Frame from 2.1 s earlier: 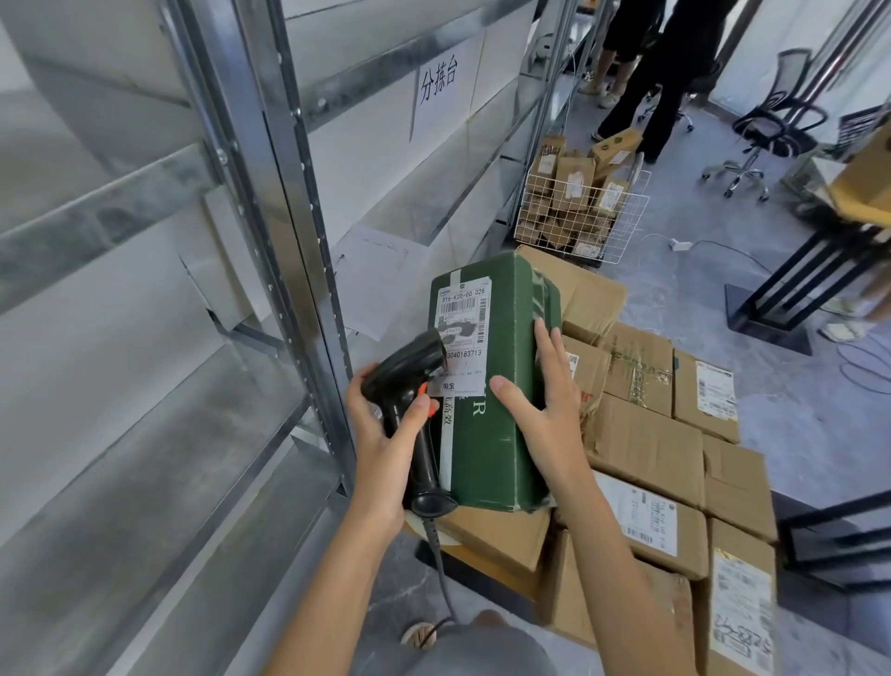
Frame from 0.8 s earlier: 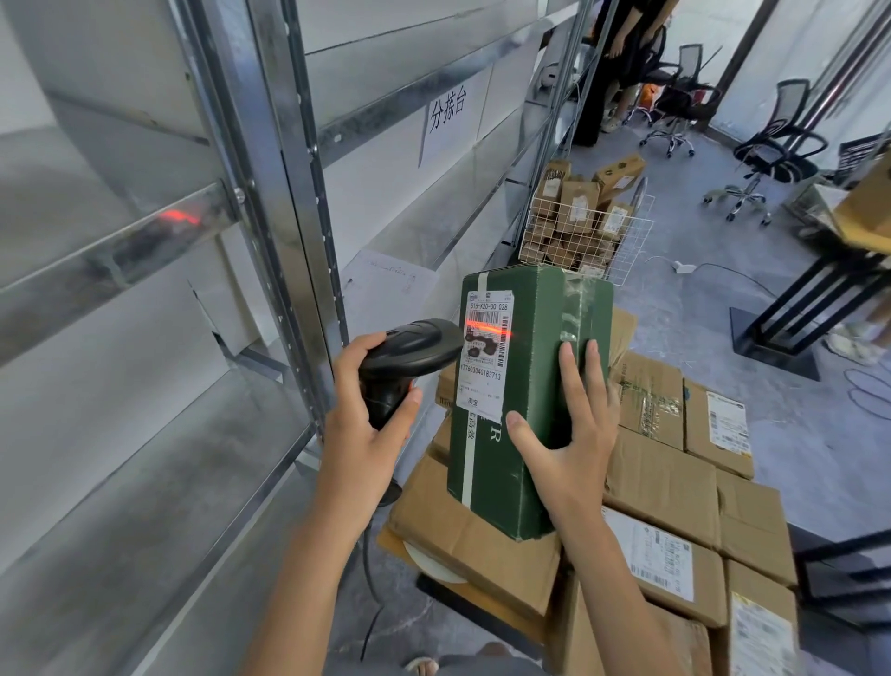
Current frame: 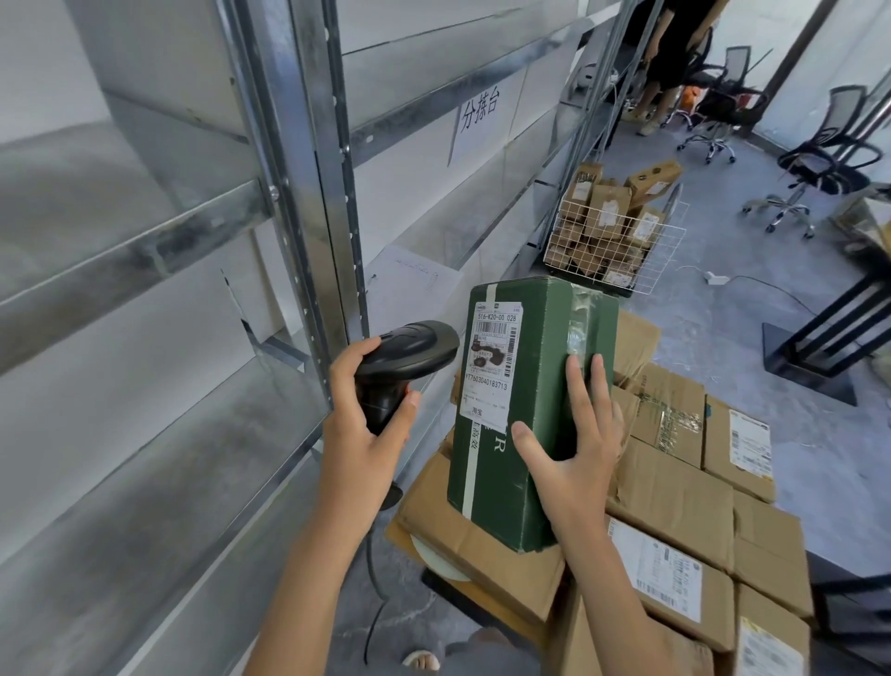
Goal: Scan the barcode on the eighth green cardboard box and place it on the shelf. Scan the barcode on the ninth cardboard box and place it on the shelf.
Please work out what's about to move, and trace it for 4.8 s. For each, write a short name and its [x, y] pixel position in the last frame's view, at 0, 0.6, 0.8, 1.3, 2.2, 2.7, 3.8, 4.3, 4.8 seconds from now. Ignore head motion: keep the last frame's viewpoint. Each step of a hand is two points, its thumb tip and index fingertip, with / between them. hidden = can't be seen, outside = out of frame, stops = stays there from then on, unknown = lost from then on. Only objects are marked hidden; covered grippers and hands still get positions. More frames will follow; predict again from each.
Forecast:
black handheld barcode scanner: [395, 374] [261, 601] outside hidden hidden hidden hidden hidden [467, 518]
green cardboard box: [530, 406] [472, 495] [443, 578] outside hidden hidden hidden hidden hidden
left hand: [415, 394]/[385, 343] [297, 592]/[221, 586] outside unknown
right hand: [518, 422]/[573, 357] [482, 516]/[513, 415] [463, 598]/[478, 469] outside unknown

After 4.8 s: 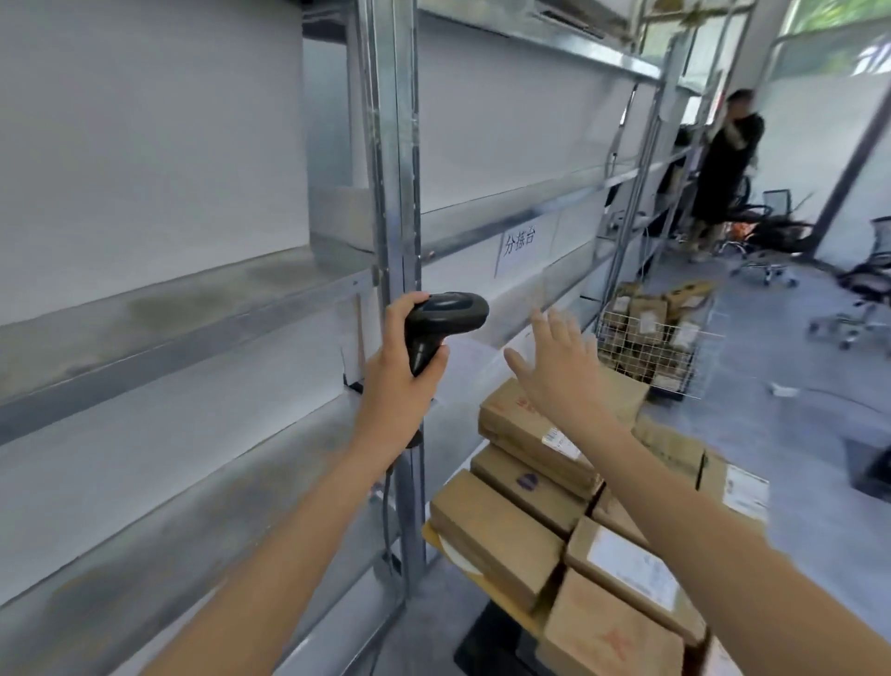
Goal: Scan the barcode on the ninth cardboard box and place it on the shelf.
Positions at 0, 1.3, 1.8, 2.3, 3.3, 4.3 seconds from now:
black handheld barcode scanner: [434, 332] [491, 405] [471, 417] [462, 438] [437, 418] [491, 395]
long cardboard box with red JD lettering: [536, 432] [544, 423] [529, 430] [511, 453] [504, 419] [579, 367]
left hand: [445, 347]/[429, 296] [499, 413]/[486, 385] [479, 427]/[463, 399] [473, 440]/[450, 419] [453, 418]/[428, 399] [499, 407]/[487, 372]
right hand: [509, 345]/[537, 305] [532, 452]/[551, 402] [511, 452]/[534, 409] [503, 460]/[556, 433] [509, 441]/[520, 414] [567, 404]/[597, 378]

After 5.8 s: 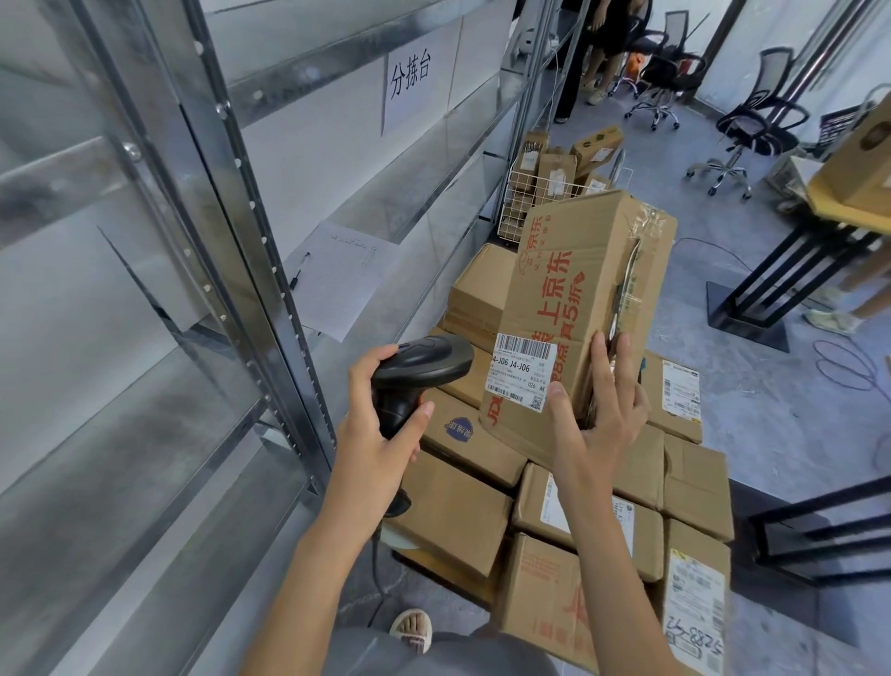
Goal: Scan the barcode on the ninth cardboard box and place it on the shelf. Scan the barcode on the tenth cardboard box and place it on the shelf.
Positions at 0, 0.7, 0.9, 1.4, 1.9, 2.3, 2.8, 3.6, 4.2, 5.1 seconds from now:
black handheld barcode scanner: [409, 386] [335, 456] [257, 603] hidden hidden hidden hidden outside [518, 398] [491, 315]
long cardboard box with red JD lettering: [576, 323] [518, 369] [460, 441] outside hidden hidden hidden hidden hidden hidden
left hand: [428, 404]/[401, 351] [360, 461]/[306, 426] [303, 576]/[205, 586] unknown
right hand: [559, 385]/[603, 335] [534, 424]/[564, 357] [502, 481]/[529, 405] outside unknown

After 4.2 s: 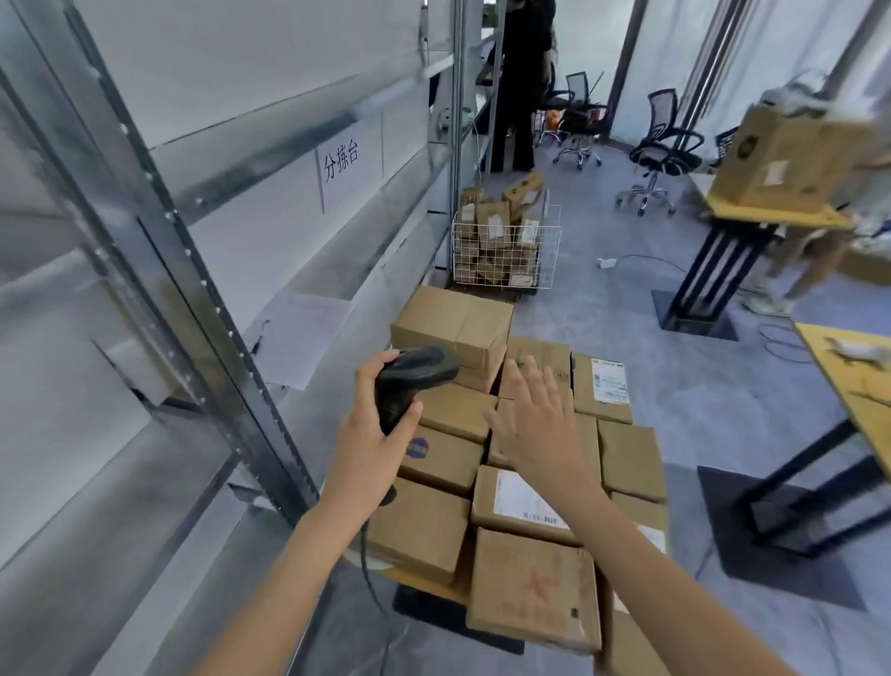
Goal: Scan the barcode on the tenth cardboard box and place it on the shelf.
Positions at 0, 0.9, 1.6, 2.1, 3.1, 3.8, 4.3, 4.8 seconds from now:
black handheld barcode scanner: [408, 385] [413, 338] [408, 343] [389, 347] [419, 383] [450, 403] [412, 396] [435, 410]
plain cardboard box with white label: [452, 329] [452, 329] [441, 273] [448, 246] [499, 327] [526, 363] [532, 367] [549, 362]
left hand: [420, 401]/[405, 356] [422, 354]/[404, 319] [419, 360]/[402, 326] [400, 363]/[379, 329] [439, 379]/[404, 354] [470, 408]/[438, 371] [427, 412]/[400, 368] [446, 430]/[423, 382]
right hand: [488, 403]/[516, 351] [434, 341]/[451, 287] [441, 353]/[447, 300] [438, 329]/[458, 279] [486, 388]/[515, 354] [472, 442]/[517, 378] [518, 430]/[559, 374] [540, 421]/[588, 369]

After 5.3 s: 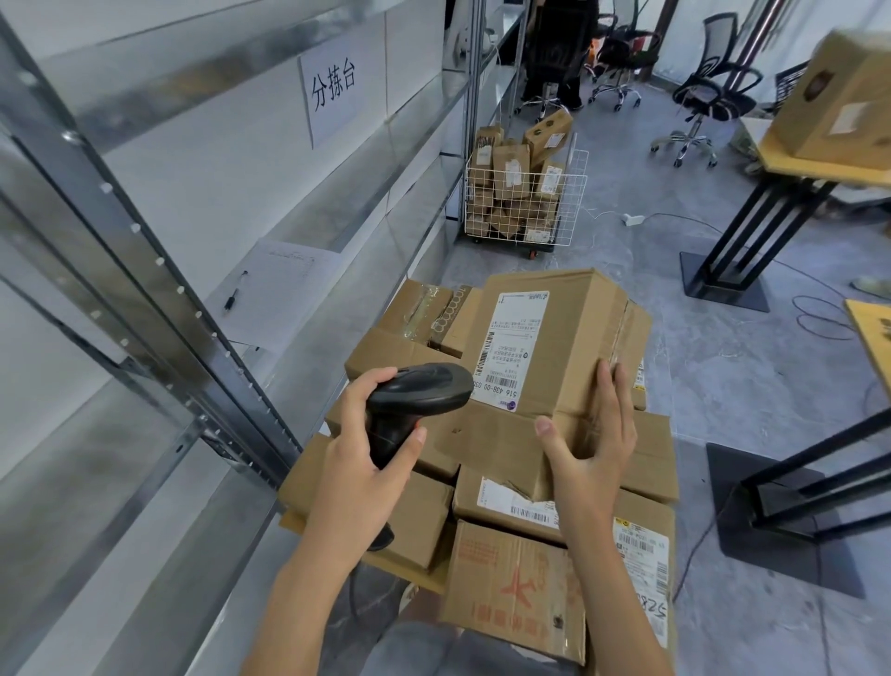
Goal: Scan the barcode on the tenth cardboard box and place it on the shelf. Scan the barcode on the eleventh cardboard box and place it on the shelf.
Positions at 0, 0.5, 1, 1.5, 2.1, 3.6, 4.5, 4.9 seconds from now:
black handheld barcode scanner: [408, 407] [403, 406] [406, 408] [395, 420] [172, 471] hidden hidden [207, 312]
plain cardboard box with white label: [546, 376] [545, 377] [551, 375] [537, 394] [358, 410] hidden hidden hidden
left hand: [422, 433]/[395, 372] [418, 430]/[391, 371] [420, 432]/[397, 373] [410, 446]/[383, 389] [226, 475]/[121, 443] unknown
right hand: [536, 420]/[606, 358] [536, 418]/[603, 359] [542, 417]/[609, 357] [536, 437]/[599, 372] [422, 433]/[456, 351] unknown

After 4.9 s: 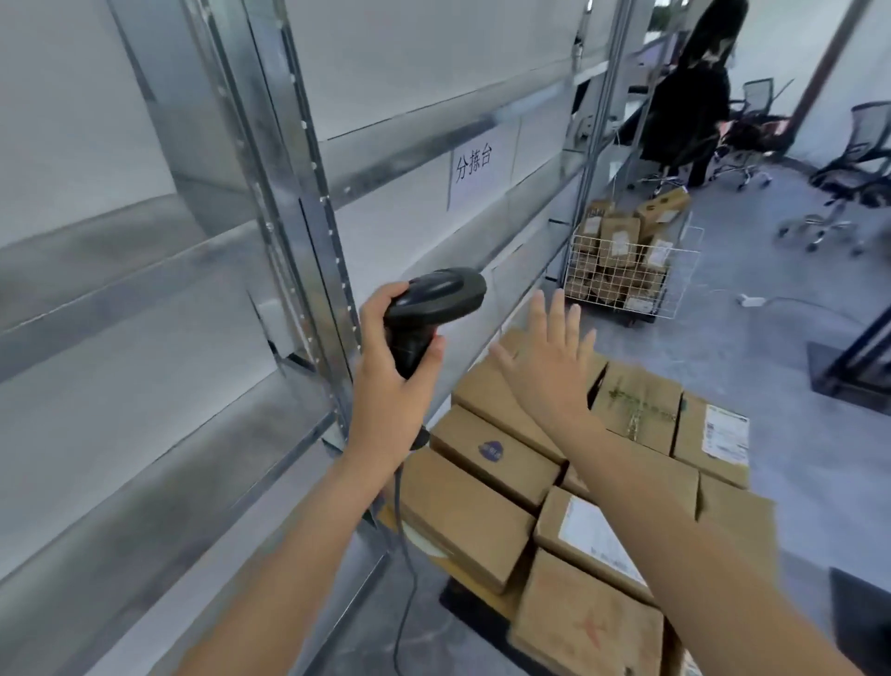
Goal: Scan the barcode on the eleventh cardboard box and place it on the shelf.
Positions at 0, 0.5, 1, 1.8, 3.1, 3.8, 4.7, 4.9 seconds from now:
black handheld barcode scanner: [423, 318] [523, 400] [582, 498] [573, 524] [479, 452] [529, 393] [502, 405] [509, 410]
cardboard box with red airplane print: [590, 622] [590, 622] [590, 622] [590, 622] [579, 579] [598, 449] [610, 427] [599, 424]
left hand: [440, 336]/[412, 283] [527, 416]/[516, 373] [580, 520]/[585, 475] [572, 544]/[576, 500] [495, 462]/[469, 424] [547, 400]/[517, 365] [523, 410]/[489, 373] [530, 412]/[493, 375]
right hand: [494, 339]/[544, 289] [556, 460]/[591, 418] [585, 566]/[616, 515] [539, 671]/[566, 572] [539, 610]/[601, 523] [602, 419]/[646, 401] [641, 427]/[683, 406] [636, 428]/[671, 396]

